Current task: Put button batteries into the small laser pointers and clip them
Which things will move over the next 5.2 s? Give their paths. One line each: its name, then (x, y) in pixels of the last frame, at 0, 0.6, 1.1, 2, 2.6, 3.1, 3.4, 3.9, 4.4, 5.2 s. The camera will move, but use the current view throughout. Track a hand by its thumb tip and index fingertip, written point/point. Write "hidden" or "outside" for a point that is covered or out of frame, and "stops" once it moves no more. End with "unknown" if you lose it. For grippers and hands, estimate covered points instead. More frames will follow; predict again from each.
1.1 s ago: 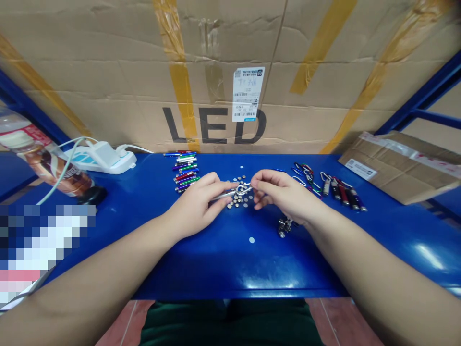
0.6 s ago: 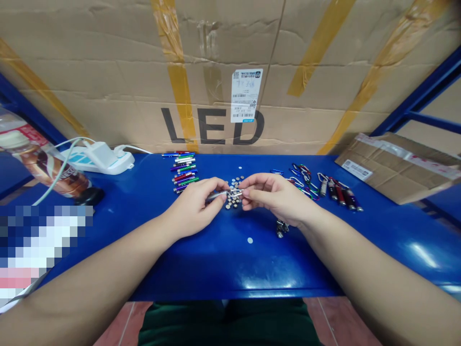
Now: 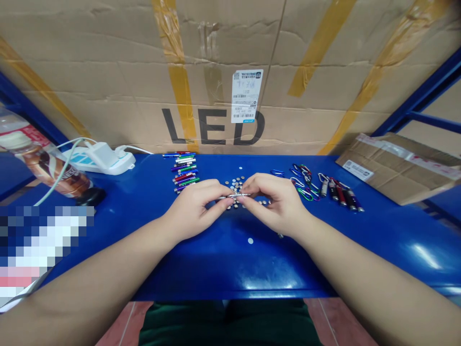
silver laser pointer: (225, 197) (284, 181) (337, 195) hidden hidden (340, 193) stops
silver carabiner clip: (240, 195) (292, 157) (334, 175) hidden hidden (332, 180) stops
black laser pointer: hidden (184, 188) (184, 188) (189, 189) (192, 189) (192, 189) (193, 191) (206, 200) (208, 198) (222, 204)
small pale button battery: (251, 240) (251, 240) (251, 240) (251, 240) (251, 240) (251, 240) (249, 211) hidden hidden hidden
left hand: (232, 200)/(236, 201) (230, 206)/(235, 205) (222, 206)/(227, 208) (209, 192)/(212, 191) (189, 194)/(194, 188) (190, 193)/(194, 188) (193, 194)/(195, 190) (210, 192)/(214, 185) (216, 192)/(223, 186) (227, 209)/(230, 203)
right hand: (239, 199)/(245, 203) (286, 151)/(297, 155) (329, 173)/(334, 169) (324, 184)/(319, 181) (294, 188)/(293, 187) (266, 239)/(256, 242) (260, 218)/(250, 219) (241, 211)/(233, 208) (239, 210)/(234, 211) (235, 204)/(235, 206)

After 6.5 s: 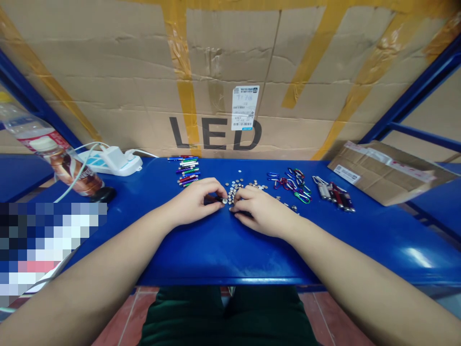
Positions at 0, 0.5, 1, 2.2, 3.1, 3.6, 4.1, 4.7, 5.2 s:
left hand: (222, 203)/(226, 201) (226, 206)/(227, 202) (231, 207)/(230, 202) (222, 200)/(218, 196) (222, 200)/(219, 196) (229, 206)/(228, 194) (234, 210)/(231, 202) stops
right hand: (236, 214)/(231, 216) (240, 208)/(242, 213) (236, 204)/(235, 207) (289, 190)/(282, 191) (262, 189)/(259, 191) (250, 183)/(251, 186) (236, 202)/(234, 205) (236, 205)/(229, 205) (235, 207)/(230, 207)

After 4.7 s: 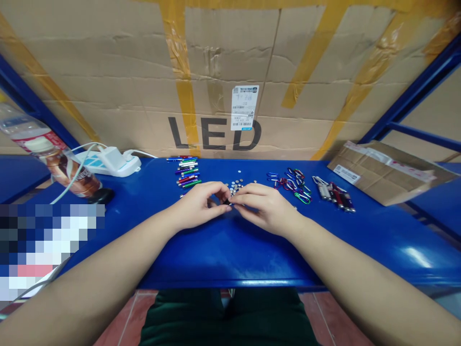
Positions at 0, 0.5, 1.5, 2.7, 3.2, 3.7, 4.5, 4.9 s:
silver pointer end cap: hidden hidden hidden hidden hidden (275, 198) (243, 197) (238, 201)
left hand: (232, 208)/(229, 202) (231, 209)/(229, 203) (230, 204)/(231, 196) (229, 204)/(228, 199) (222, 197)/(229, 191) (223, 198)/(232, 190) (231, 202)/(234, 199) (233, 202)/(236, 206)
right hand: (236, 206)/(229, 206) (235, 209)/(230, 209) (260, 186)/(263, 188) (270, 179)/(266, 179) (291, 185)/(288, 185) (276, 195)/(274, 199) (245, 198)/(244, 199) (239, 201)/(239, 203)

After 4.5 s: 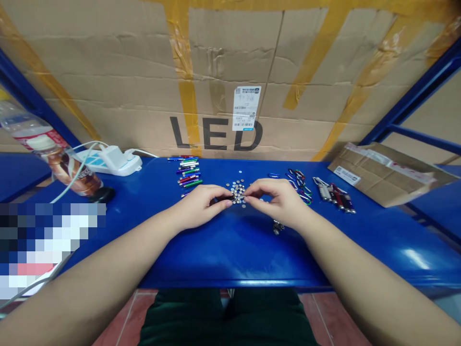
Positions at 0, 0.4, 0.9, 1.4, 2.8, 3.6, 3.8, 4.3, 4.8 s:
black laser pointer: (225, 198) (227, 201) (228, 207) (228, 199) (234, 204) (235, 203) (235, 202) (235, 202) (228, 199)
silver pointer end cap: (244, 197) (240, 201) (238, 206) (239, 198) (242, 203) (242, 202) (242, 201) (241, 202) (237, 199)
left hand: (232, 202)/(235, 199) (234, 202)/(238, 206) (240, 204)/(235, 215) (235, 201)/(236, 205) (238, 207)/(239, 207) (240, 208)/(240, 204) (239, 206)/(239, 204) (238, 206)/(237, 207) (234, 202)/(237, 199)
right hand: (247, 198)/(245, 199) (241, 201)/(241, 203) (240, 206)/(242, 210) (234, 202)/(240, 205) (238, 202)/(245, 210) (237, 196)/(251, 213) (239, 197)/(249, 212) (240, 200)/(250, 217) (268, 176)/(266, 182)

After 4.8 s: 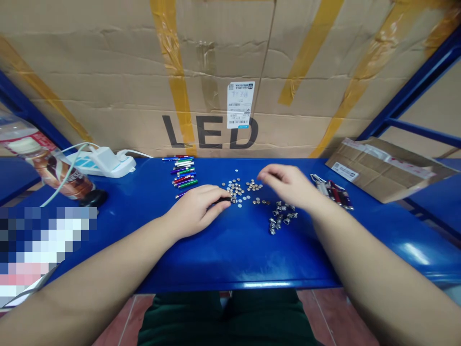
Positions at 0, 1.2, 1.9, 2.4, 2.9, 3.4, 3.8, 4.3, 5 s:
black laser pointer: (223, 199) (210, 194) (219, 193) (221, 195) (223, 197) (222, 197) (219, 195) (218, 195) (218, 201)
black carabiner clip: hidden (290, 159) (255, 175) (252, 180) (240, 189) (238, 189) (234, 186) (232, 186) (239, 190)
left hand: (229, 202)/(232, 199) (221, 192)/(226, 186) (226, 199)/(231, 188) (228, 201)/(231, 191) (230, 202)/(235, 194) (230, 202)/(234, 195) (227, 199)/(232, 193) (226, 198)/(229, 192) (228, 205)/(234, 199)
right hand: (264, 174)/(262, 180) (292, 159)/(291, 160) (254, 176)/(257, 172) (243, 184)/(251, 170) (234, 190)/(238, 183) (235, 190)/(237, 187) (232, 195)/(232, 181) (231, 195)/(235, 182) (238, 193)/(238, 189)

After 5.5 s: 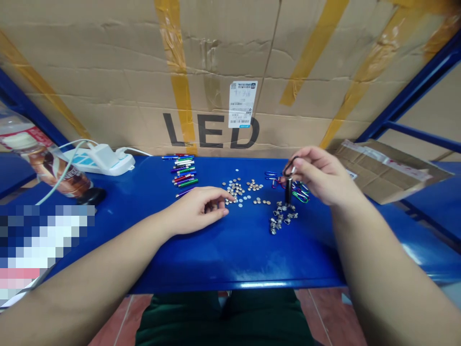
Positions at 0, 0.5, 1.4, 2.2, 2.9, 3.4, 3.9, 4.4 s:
black laser pointer: (288, 191) (317, 186) hidden hidden (321, 189) stops
black carabiner clip: (291, 166) (317, 171) hidden hidden (315, 178) stops
purple laser pointer: (183, 193) (183, 193) hidden (191, 192) (216, 194) (217, 197) (223, 201) (225, 202)
left hand: (228, 211)/(235, 203) (226, 211)/(231, 208) (203, 188)/(209, 186) (190, 194)/(194, 190) (217, 200)/(219, 193) (222, 203)/(223, 197) (227, 206)/(229, 200) (230, 208)/(231, 202)
right hand: (291, 161)/(293, 162) (313, 166)/(314, 170) (309, 176)/(309, 173) (310, 180)/(304, 179) (262, 189)/(259, 190) (264, 193)/(262, 193) (245, 197)/(247, 197) (234, 203)/(235, 206)

